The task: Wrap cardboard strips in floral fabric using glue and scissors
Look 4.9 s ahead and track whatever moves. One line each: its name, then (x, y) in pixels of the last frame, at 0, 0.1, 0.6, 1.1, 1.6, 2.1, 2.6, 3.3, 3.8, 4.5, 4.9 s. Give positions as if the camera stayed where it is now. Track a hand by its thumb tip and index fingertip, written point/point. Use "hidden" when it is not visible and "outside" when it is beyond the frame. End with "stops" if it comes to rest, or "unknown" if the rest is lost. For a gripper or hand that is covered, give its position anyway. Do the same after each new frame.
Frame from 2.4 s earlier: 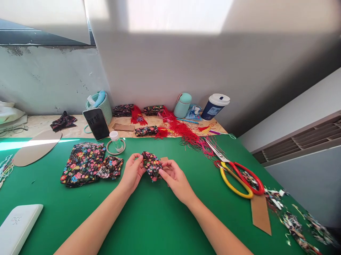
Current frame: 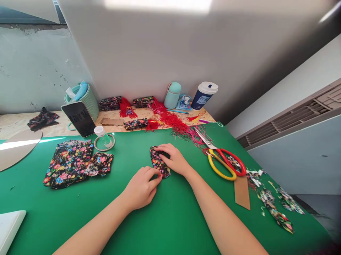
left hand: (154, 183)/(164, 180) (155, 183)/(164, 181) (153, 180)/(160, 177) (152, 180)/(158, 178) (158, 187)/(161, 169) (157, 182)/(158, 173) (157, 186)/(159, 168) (152, 172)/(154, 157) (153, 175)/(154, 160) (156, 177)/(153, 159) (156, 178)/(153, 159)
right hand: (161, 155)/(154, 150) (161, 155)/(154, 150) (161, 155)/(154, 150) (161, 154)/(154, 151) (162, 161)/(156, 149) (159, 165)/(155, 153) (158, 165)/(154, 152) (159, 168)/(154, 152) (159, 173)/(154, 152) (174, 151)/(175, 137) unknown

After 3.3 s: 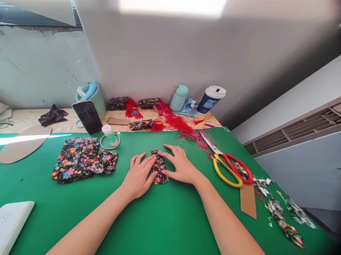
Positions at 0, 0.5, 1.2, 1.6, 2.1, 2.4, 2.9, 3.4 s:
left hand: (156, 173)/(158, 159) (157, 176)/(158, 161) (159, 179)/(157, 160) stops
right hand: (163, 170)/(158, 153) (162, 175)/(158, 153) (179, 154)/(180, 139) unknown

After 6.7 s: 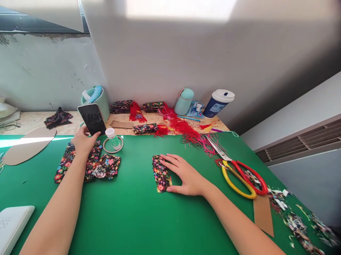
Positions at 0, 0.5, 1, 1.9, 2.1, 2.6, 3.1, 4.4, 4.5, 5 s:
white and green glue stick: (112, 137) (112, 137) (112, 137) (112, 137) (112, 137) (112, 137) (112, 137) (113, 137) (113, 138) (122, 143)
left hand: (100, 131)/(92, 130) (99, 132)/(92, 130) (97, 133)/(92, 129) (162, 176)/(162, 166) (161, 182)/(160, 163) (160, 182)/(160, 164) (162, 186)/(160, 159) (119, 146)/(100, 132) (119, 146)/(106, 135) (123, 146)/(120, 140)
right hand: (167, 191)/(159, 162) (167, 190)/(159, 162) (167, 190)/(159, 162) (166, 191)/(159, 162) (165, 190)/(158, 160) (166, 191)/(159, 159) (165, 186)/(159, 159) (166, 189)/(162, 155) (166, 189)/(162, 155) (165, 175)/(165, 154)

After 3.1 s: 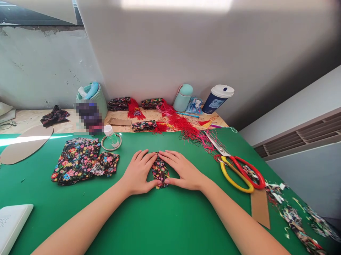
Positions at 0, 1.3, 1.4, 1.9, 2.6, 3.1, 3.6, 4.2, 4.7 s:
small floral fabric piece: (160, 171) (159, 170) (159, 170) (159, 170) (161, 170) (160, 171) (156, 169) (142, 166) (141, 165)
white and green glue stick: (110, 135) (111, 135) (111, 136) (121, 140) (188, 157) (185, 157) (184, 158) (185, 156) (173, 166)
white glue stick cap: hidden hidden hidden hidden (169, 150) (167, 151) (167, 151) (167, 152) (154, 168)
left hand: (161, 182)/(158, 156) (118, 143)/(97, 129) (118, 143)/(104, 132) (121, 144)/(118, 137) (155, 171)/(160, 157) (150, 168)/(159, 156) (148, 160)/(152, 156) (143, 161)/(142, 150) (159, 175)/(160, 158)
right hand: (164, 182)/(158, 156) (165, 185)/(161, 152) (165, 185)/(161, 152) (164, 172)/(164, 150) (174, 154)/(175, 143) (171, 155)/(172, 145) (170, 156)/(171, 148) (172, 155)/(172, 147) (162, 172)/(161, 163)

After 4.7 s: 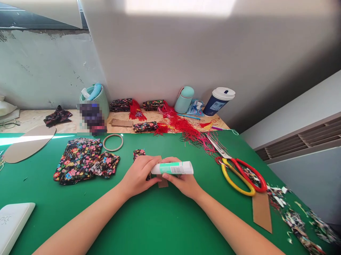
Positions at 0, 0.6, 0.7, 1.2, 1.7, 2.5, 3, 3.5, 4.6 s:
brown cardboard strip: (162, 181) (162, 181) (162, 181) (162, 181) (162, 181) (159, 167) stops
white and green glue stick: (174, 168) (182, 154) (182, 153) (183, 153) (180, 151) (168, 163) (168, 160) (168, 160) (167, 153)
white glue stick cap: (155, 169) (137, 150) (134, 148) stops
left hand: (160, 176)/(162, 159) (140, 152)/(138, 145) (136, 149)/(133, 144) (134, 148)/(132, 143) (165, 191)/(170, 180) (175, 211)/(171, 186) (175, 210)/(169, 186) (174, 207)/(170, 185) (171, 204)/(169, 187)
right hand: (164, 173)/(162, 164) (178, 156)/(176, 147) (182, 153)/(178, 144) (184, 152)/(178, 144) (178, 152)/(175, 142) (166, 170)/(163, 156) (166, 167)/(161, 154) (165, 167)/(159, 155) (164, 163)/(162, 149)

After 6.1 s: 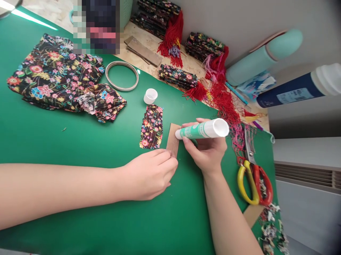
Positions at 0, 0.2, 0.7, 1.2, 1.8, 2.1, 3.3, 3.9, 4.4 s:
white and green glue stick: (201, 130) (201, 132) (203, 134) (202, 132) (199, 123) (197, 123) (196, 121) (193, 121) (191, 123)
left hand: (172, 182)/(175, 165) (172, 182)/(174, 164) (172, 182)/(173, 166) (172, 183)/(172, 168) (172, 182)/(171, 170) stops
right hand: (182, 138)/(196, 120) (181, 139)/(193, 122) (183, 139)/(194, 126) (183, 138)/(193, 124) (183, 132)/(190, 114) (182, 132)/(183, 119) (180, 131)/(187, 118) (178, 130)/(185, 114) (176, 132)/(181, 116)

